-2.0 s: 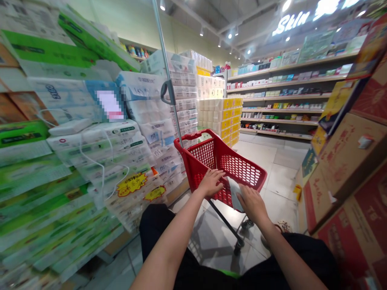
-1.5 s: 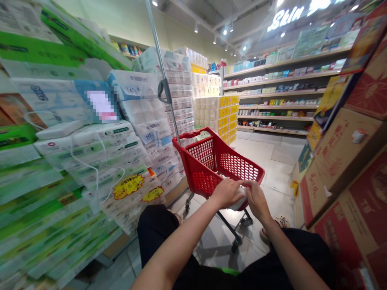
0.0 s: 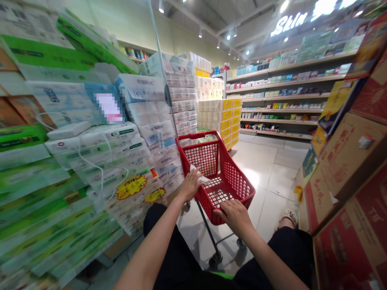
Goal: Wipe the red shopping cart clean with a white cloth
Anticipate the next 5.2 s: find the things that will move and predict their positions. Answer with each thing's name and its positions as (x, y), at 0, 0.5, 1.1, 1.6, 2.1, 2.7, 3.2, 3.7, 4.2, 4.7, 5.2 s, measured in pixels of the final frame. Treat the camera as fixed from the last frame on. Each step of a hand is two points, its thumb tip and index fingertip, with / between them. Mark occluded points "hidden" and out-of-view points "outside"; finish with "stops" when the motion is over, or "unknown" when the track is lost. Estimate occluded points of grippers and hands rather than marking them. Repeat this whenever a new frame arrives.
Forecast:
red shopping cart: (213, 175) (213, 176) (212, 175) (219, 175) (223, 174) (220, 175) (216, 176) stops
white cloth: (198, 174) (196, 175) (201, 197) (203, 178) (209, 199) (215, 211) (205, 199) (222, 211) (204, 205) (219, 208) (206, 203)
left hand: (201, 181)/(203, 176) (198, 181)/(202, 179) (203, 218)/(207, 203) (202, 187)/(205, 179) (212, 202)/(217, 199) (219, 208)/(218, 207) (201, 199)/(206, 195) (223, 207)/(222, 205) (203, 207)/(207, 200) (219, 206)/(219, 207) (201, 190)/(206, 189)
right hand: (217, 209)/(223, 212) (225, 215)/(226, 203) (214, 210)/(226, 208) (215, 204)/(227, 205) (220, 208)/(226, 205) (223, 210)/(228, 206) (222, 209)/(227, 205) (226, 207)/(228, 204) (220, 209)/(225, 205) (224, 210)/(222, 203) (208, 208)/(206, 191)

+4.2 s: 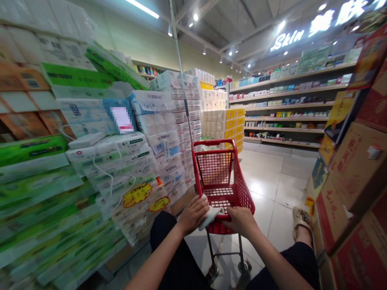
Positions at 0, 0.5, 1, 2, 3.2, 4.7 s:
white cloth: (209, 215) (225, 219) (211, 213) (224, 221) (236, 198) (239, 196)
left hand: (208, 216)/(212, 210) (225, 217)/(224, 218) (206, 199)/(211, 198) (212, 209)/(212, 216) (221, 218)/(214, 220) (226, 218)/(219, 219)
right hand: (225, 220)/(231, 216) (229, 221)/(228, 213) (213, 218)/(211, 200) (223, 217)/(221, 212) (239, 198)/(238, 197) (243, 193)/(243, 194)

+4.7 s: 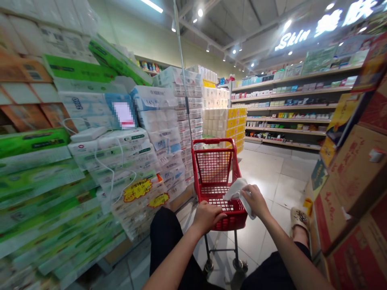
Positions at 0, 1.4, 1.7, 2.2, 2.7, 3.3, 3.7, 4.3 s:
red shopping cart: (218, 184) (217, 183) (215, 182) (209, 182) (211, 186) (220, 182) (228, 182) (233, 183)
white cloth: (239, 194) (239, 198) (231, 205) (226, 209) (228, 192) (222, 216) (233, 193) (225, 203)
left hand: (226, 215)/(219, 216) (223, 217)/(214, 216) (210, 203)/(205, 210) (218, 210)/(219, 211) (223, 220)/(219, 219) (212, 207)/(211, 215) (217, 213)/(211, 212) (221, 218)/(212, 217)
right hand: (243, 192)/(243, 193) (242, 195)/(242, 194) (232, 203)/(234, 205) (224, 209)/(226, 208) (230, 186)/(232, 189) (219, 214)/(223, 214) (239, 189)/(237, 186) (232, 209)/(222, 201)

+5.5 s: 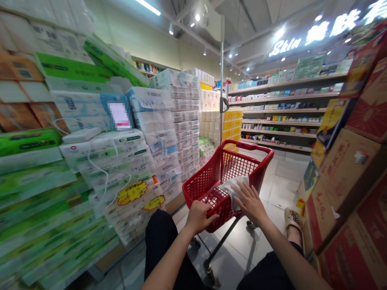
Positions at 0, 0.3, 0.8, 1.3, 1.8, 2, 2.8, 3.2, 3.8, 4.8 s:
red shopping cart: (228, 182) (227, 182) (230, 182) (234, 182) (237, 180) (237, 181) (236, 181) (234, 181) (233, 181) (231, 177)
white cloth: (235, 190) (220, 198) (220, 208) (243, 192) (225, 204) (239, 193) (239, 192) (225, 200) (234, 195) (232, 194)
left hand: (218, 215)/(210, 215) (214, 213)/(210, 212) (216, 216)/(212, 216) (225, 215)/(217, 214) (220, 210)/(216, 207) (223, 209)/(216, 208) (224, 211)/(215, 210) (218, 211)/(214, 209) (220, 210)/(213, 210) (222, 210)/(221, 190)
right hand: (236, 199)/(233, 187) (220, 219)/(219, 200) (218, 210)/(213, 203) (240, 192)/(238, 186) (225, 208)/(220, 195) (237, 194)/(234, 185) (240, 194)/(237, 183) (223, 209)/(221, 195) (234, 197)/(232, 186) (228, 198)/(227, 187)

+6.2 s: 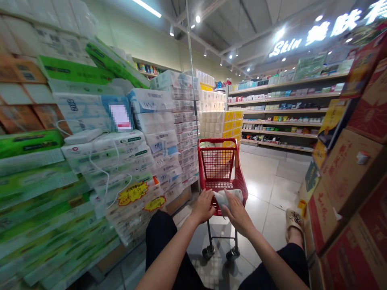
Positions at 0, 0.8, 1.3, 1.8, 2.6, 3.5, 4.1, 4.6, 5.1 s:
red shopping cart: (221, 175) (221, 176) (223, 177) (226, 176) stops
white cloth: (227, 199) (210, 199) (204, 193) (213, 200) (213, 200) (219, 198) (211, 195) (211, 189) (213, 192)
left hand: (212, 207)/(217, 197) (226, 204)/(229, 195) (217, 202)/(219, 195) (230, 208)/(235, 196) (233, 207)/(234, 199) (228, 214)/(236, 201) (223, 216)/(228, 198) (210, 201)/(217, 191) (216, 202)/(221, 196)
right hand: (225, 207)/(225, 190) (236, 207)/(230, 194) (235, 207)/(231, 202) (236, 206)/(232, 201) (238, 206)/(236, 205) (240, 205)/(237, 204) (240, 207)/(235, 201) (239, 205)/(235, 199) (242, 207)/(237, 202)

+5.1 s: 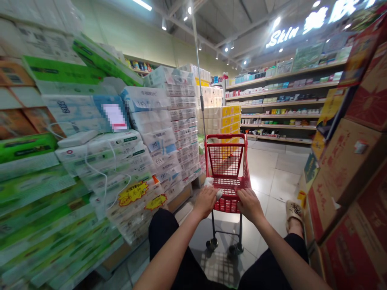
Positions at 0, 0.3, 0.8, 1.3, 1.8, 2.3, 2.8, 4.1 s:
white cloth: (212, 188) (217, 196) (216, 188) (221, 196) (217, 186) (224, 194) (219, 185) (217, 194)
left hand: (216, 197)/(221, 191) (220, 204)/(225, 199) (221, 197)/(224, 196) (225, 206)/(229, 201) (218, 187)/(222, 183) (229, 208)/(233, 200) (222, 193)/(226, 188) (223, 206)/(226, 199)
right hand: (242, 201)/(237, 196) (249, 207)/(245, 204) (237, 204)/(235, 196) (234, 209)/(234, 207) (233, 208)/(234, 206) (237, 206)/(237, 204) (234, 206)/(235, 206) (228, 210)/(229, 206)

